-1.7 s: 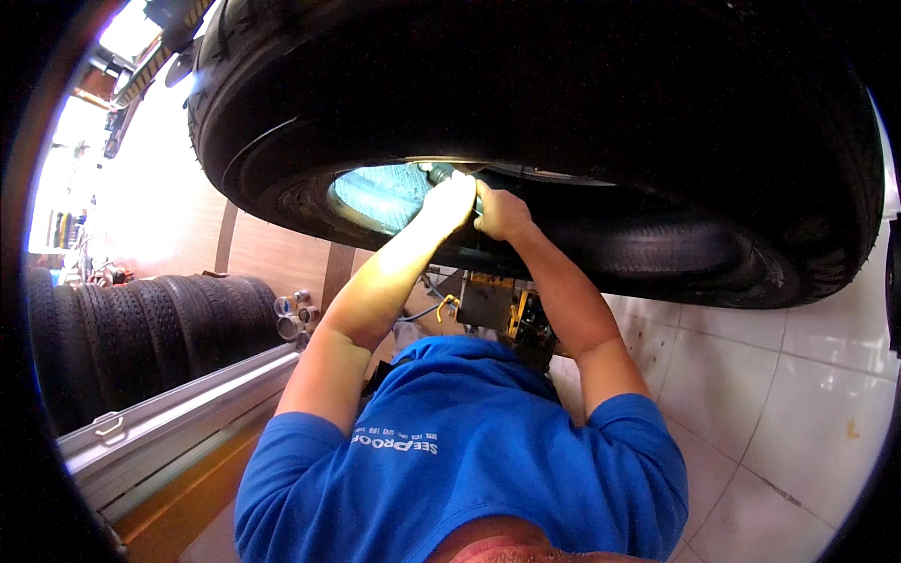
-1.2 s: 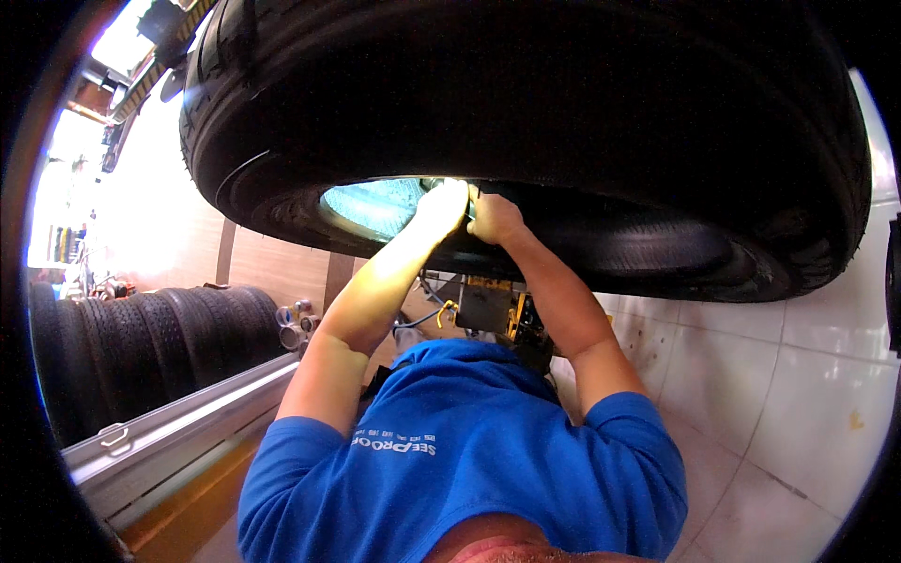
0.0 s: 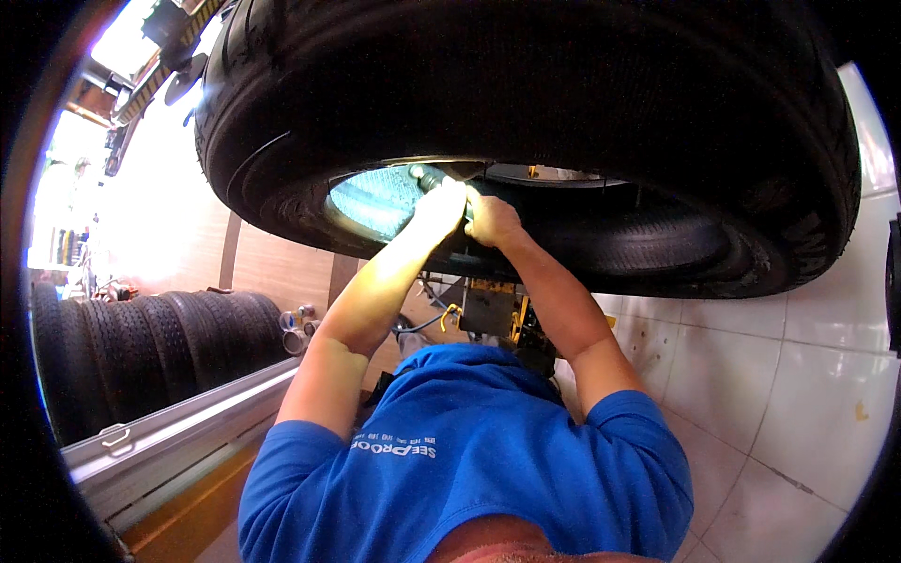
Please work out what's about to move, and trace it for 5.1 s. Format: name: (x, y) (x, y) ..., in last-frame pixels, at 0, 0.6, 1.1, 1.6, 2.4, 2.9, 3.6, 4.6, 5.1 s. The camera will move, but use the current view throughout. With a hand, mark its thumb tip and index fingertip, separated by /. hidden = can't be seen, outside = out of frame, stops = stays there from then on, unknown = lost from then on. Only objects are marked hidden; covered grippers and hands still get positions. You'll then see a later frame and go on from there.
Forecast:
black pneumatic buffing tool with sleeved hose: (449, 191) (444, 192) (442, 191) (437, 197) (436, 198) (448, 210) (559, 321) (788, 550) outside
blue air hose with metal coupler: (428, 324) (428, 324) (428, 324) (428, 324) (428, 324) (428, 324) (459, 343) (504, 395) (531, 409)
left hand: (460, 194)/(454, 193) (452, 197)/(450, 196) (456, 197)/(450, 192) (453, 202)/(451, 196) (450, 197)/(445, 195) (462, 212)/(460, 208) (440, 333)/(447, 316) (502, 419)/(516, 403) (535, 426)/(545, 411)
right hand: (470, 227)/(470, 190) (467, 229)/(463, 194) (464, 227)/(463, 193) (464, 227)/(460, 192) (463, 229)/(459, 192) (477, 242)/(474, 203) (537, 356)/(556, 320) unknown

